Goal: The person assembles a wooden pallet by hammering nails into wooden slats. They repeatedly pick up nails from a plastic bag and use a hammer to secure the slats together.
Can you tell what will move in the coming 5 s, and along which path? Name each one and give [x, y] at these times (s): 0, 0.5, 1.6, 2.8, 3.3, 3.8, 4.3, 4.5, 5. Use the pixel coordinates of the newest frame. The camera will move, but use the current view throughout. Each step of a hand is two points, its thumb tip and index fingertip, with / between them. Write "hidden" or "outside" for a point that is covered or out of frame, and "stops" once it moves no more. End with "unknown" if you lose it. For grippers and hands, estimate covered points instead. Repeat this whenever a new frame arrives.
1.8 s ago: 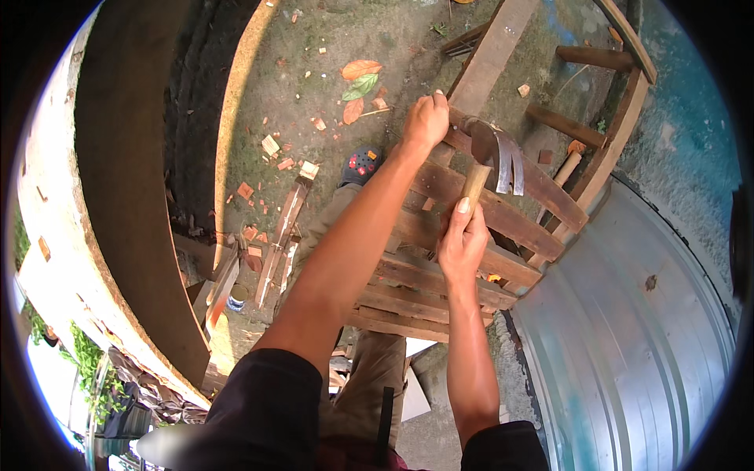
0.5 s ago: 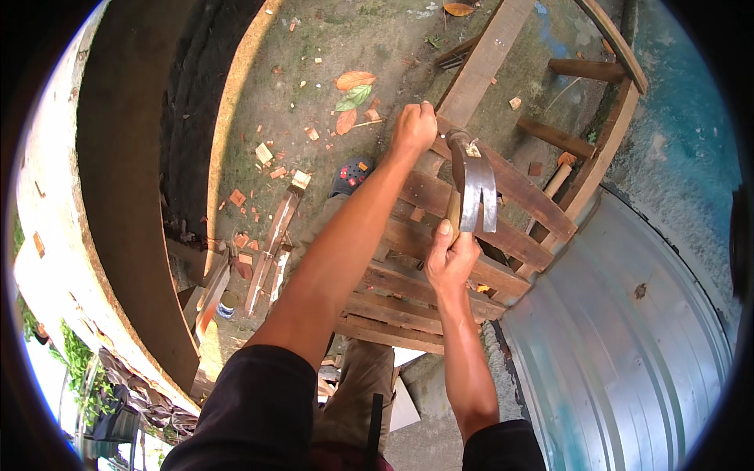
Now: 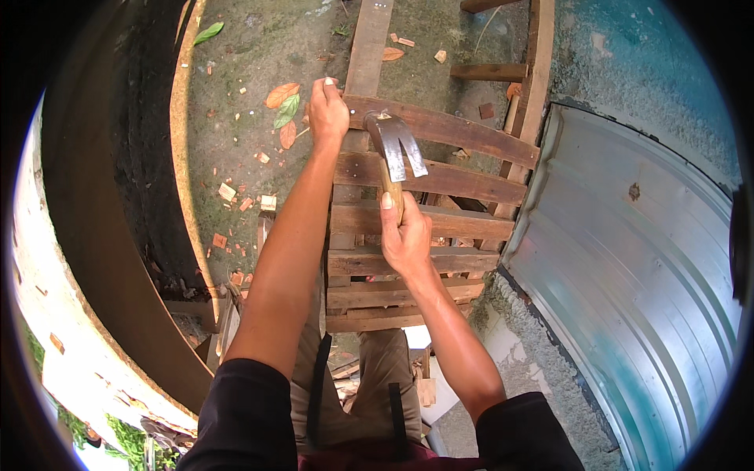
claw hammer with wooden handle: [391, 172] [421, 204] [431, 180] [432, 232] [393, 152] [391, 173] [360, 158] [337, 171] [405, 190]
left hand: [330, 80]/[338, 85] [330, 112]/[338, 98] [331, 162]/[339, 172] [329, 164]/[337, 171] [327, 164]/[335, 170] [317, 177]/[321, 173] [315, 170]/[312, 163] [309, 171]/[304, 163] [310, 161]/[310, 158]
right hand: [385, 199]/[388, 207] [411, 231]/[407, 237] [398, 204]/[398, 199] [388, 196]/[395, 196] [387, 175]/[393, 183] [375, 183]/[386, 173] [361, 184]/[378, 181] [355, 180]/[374, 180] [402, 210]/[406, 212]

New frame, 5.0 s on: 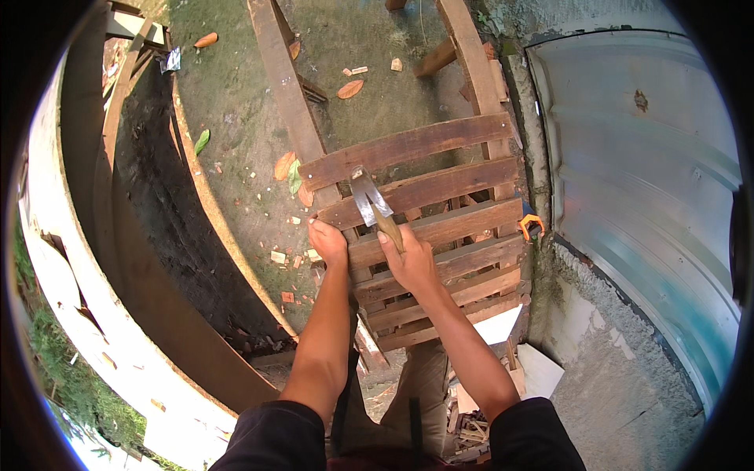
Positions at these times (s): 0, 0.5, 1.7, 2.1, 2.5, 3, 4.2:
claw hammer with wooden handle: [382, 218] [461, 262] [448, 252] [502, 230] [506, 209] [508, 208] [522, 145]
small metal nail: hidden hidden [474, 223] [475, 140] [500, 117] [499, 113] [502, 123]
left hand: [313, 219]/[317, 215] [357, 225]/[333, 211] [466, 215]/[461, 213] [463, 135]/[464, 130] [489, 112]/[484, 102] [490, 108]/[480, 100] [491, 121]/[488, 114]
right hand: [382, 237]/[395, 235] [462, 286]/[474, 274] [445, 270]/[459, 263] [491, 240]/[492, 247] [496, 214]/[494, 221] [499, 218]/[495, 222] [521, 156]/[511, 166]

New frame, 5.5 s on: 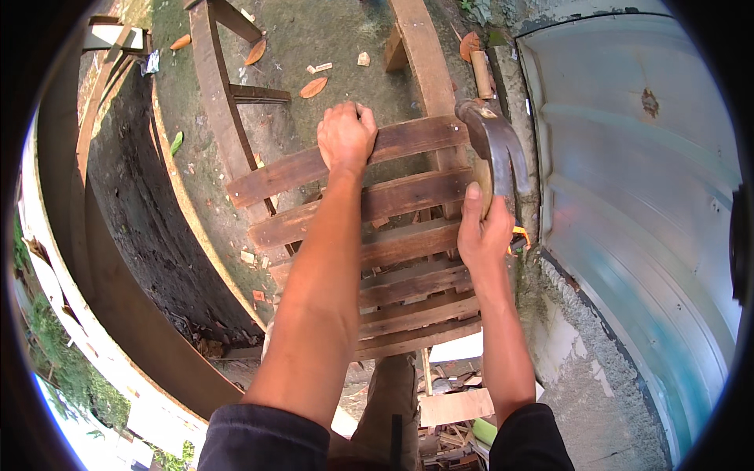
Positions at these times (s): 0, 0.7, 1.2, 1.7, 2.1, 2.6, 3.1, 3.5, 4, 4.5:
claw hammer with wooden handle: [485, 168] [507, 168] [507, 154] [515, 151] [506, 155] [499, 149] [501, 174] [505, 191] [478, 175] [488, 187]
right hand: [468, 183]/[472, 192] [506, 176]/[482, 190] [514, 157]/[497, 183] [522, 152]/[511, 181] [518, 151]/[508, 183] [509, 151]/[500, 181] [488, 186]/[491, 175] [481, 200]/[484, 189] [473, 187]/[472, 197] [469, 190]/[468, 193]

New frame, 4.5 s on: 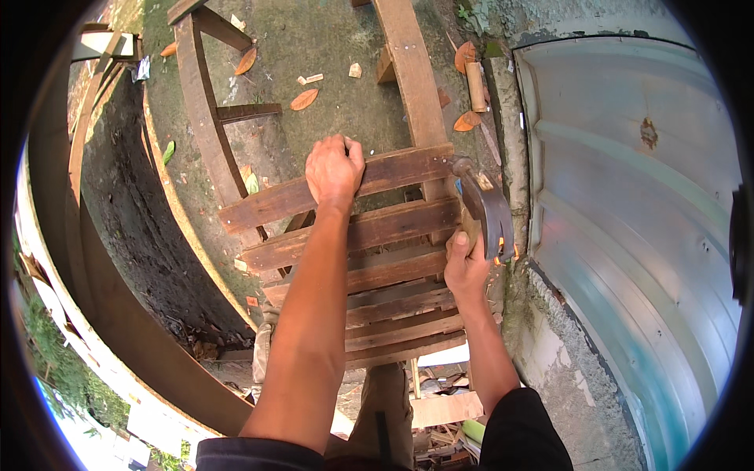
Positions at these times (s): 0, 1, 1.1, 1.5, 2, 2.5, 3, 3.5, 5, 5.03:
claw hammer with wooden handle: [475, 215] [474, 239] [458, 267] [408, 295] [399, 330] [399, 338] stops
left hand: [351, 141]/[343, 149] [360, 135]/[352, 141] [368, 143]/[360, 139] [336, 314]/[338, 309] [330, 432]/[325, 433] [279, 465]/[278, 461] [263, 462]/[257, 465] [249, 450]/[245, 450] [276, 450]/[270, 446] [283, 448]/[276, 444]
right hand: [453, 226]/[454, 225] [457, 267]/[447, 275] [441, 293]/[436, 296] [405, 321]/[419, 320] [386, 382]/[397, 378] [282, 451]/[289, 448] [256, 465]/[252, 465] [245, 449]/[239, 449] [272, 446]/[270, 442] [277, 445]/[274, 441]

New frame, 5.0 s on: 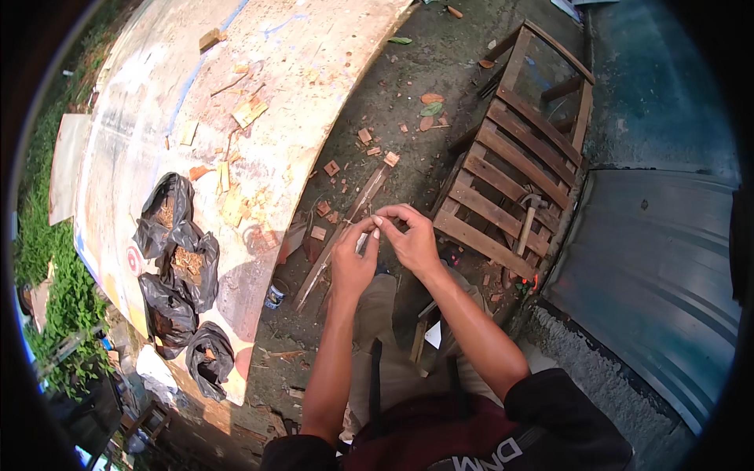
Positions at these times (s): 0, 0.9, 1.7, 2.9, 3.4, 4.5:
claw hammer with wooden handle: [529, 218] [515, 216] [539, 131] [543, 219] [535, 243] [536, 247]
small metal nail: [376, 224] [534, 172] [484, 90] [520, 121] [576, 156] [574, 160]
left hand: [377, 233]/[373, 220] [528, 173]/[523, 169] [479, 92]/[474, 91] [514, 123]/[511, 122] [573, 156]/[571, 150] [570, 160]/[568, 155]
right hand: [379, 220]/[381, 213] [505, 228]/[516, 227] [535, 135]/[528, 138] [533, 219]/[523, 225] [524, 243]/[518, 248] [525, 244]/[518, 251]

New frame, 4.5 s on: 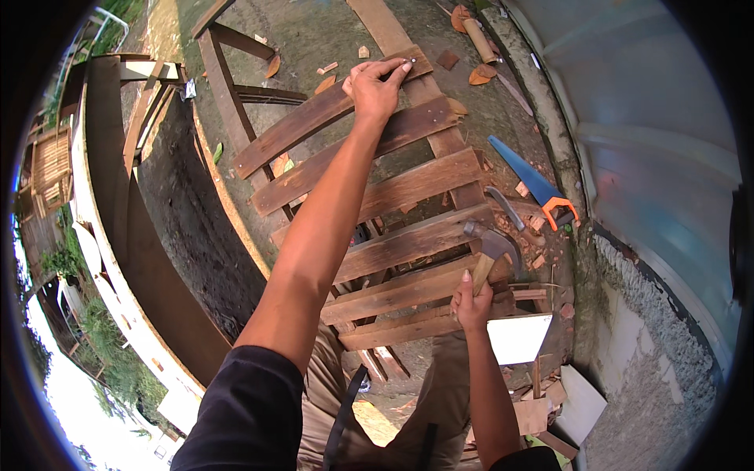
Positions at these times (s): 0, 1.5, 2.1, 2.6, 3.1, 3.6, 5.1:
claw hammer with wooden handle: [485, 264] [435, 92] [435, 97] [449, 92] [447, 114] [452, 108] [466, 112]
left hand: [410, 67]/[402, 62] [409, 76]/[404, 72] [407, 82]/[405, 77] [335, 67]/[333, 62] [343, 75]/[344, 84] [344, 78]/[344, 86] [348, 81]/[346, 91]
right hand: [467, 273]/[464, 288] [423, 122]/[441, 133] [428, 122]/[448, 126] [435, 119]/[456, 126] [436, 132]/[452, 135] [436, 132]/[451, 131] [448, 129]/[462, 132]

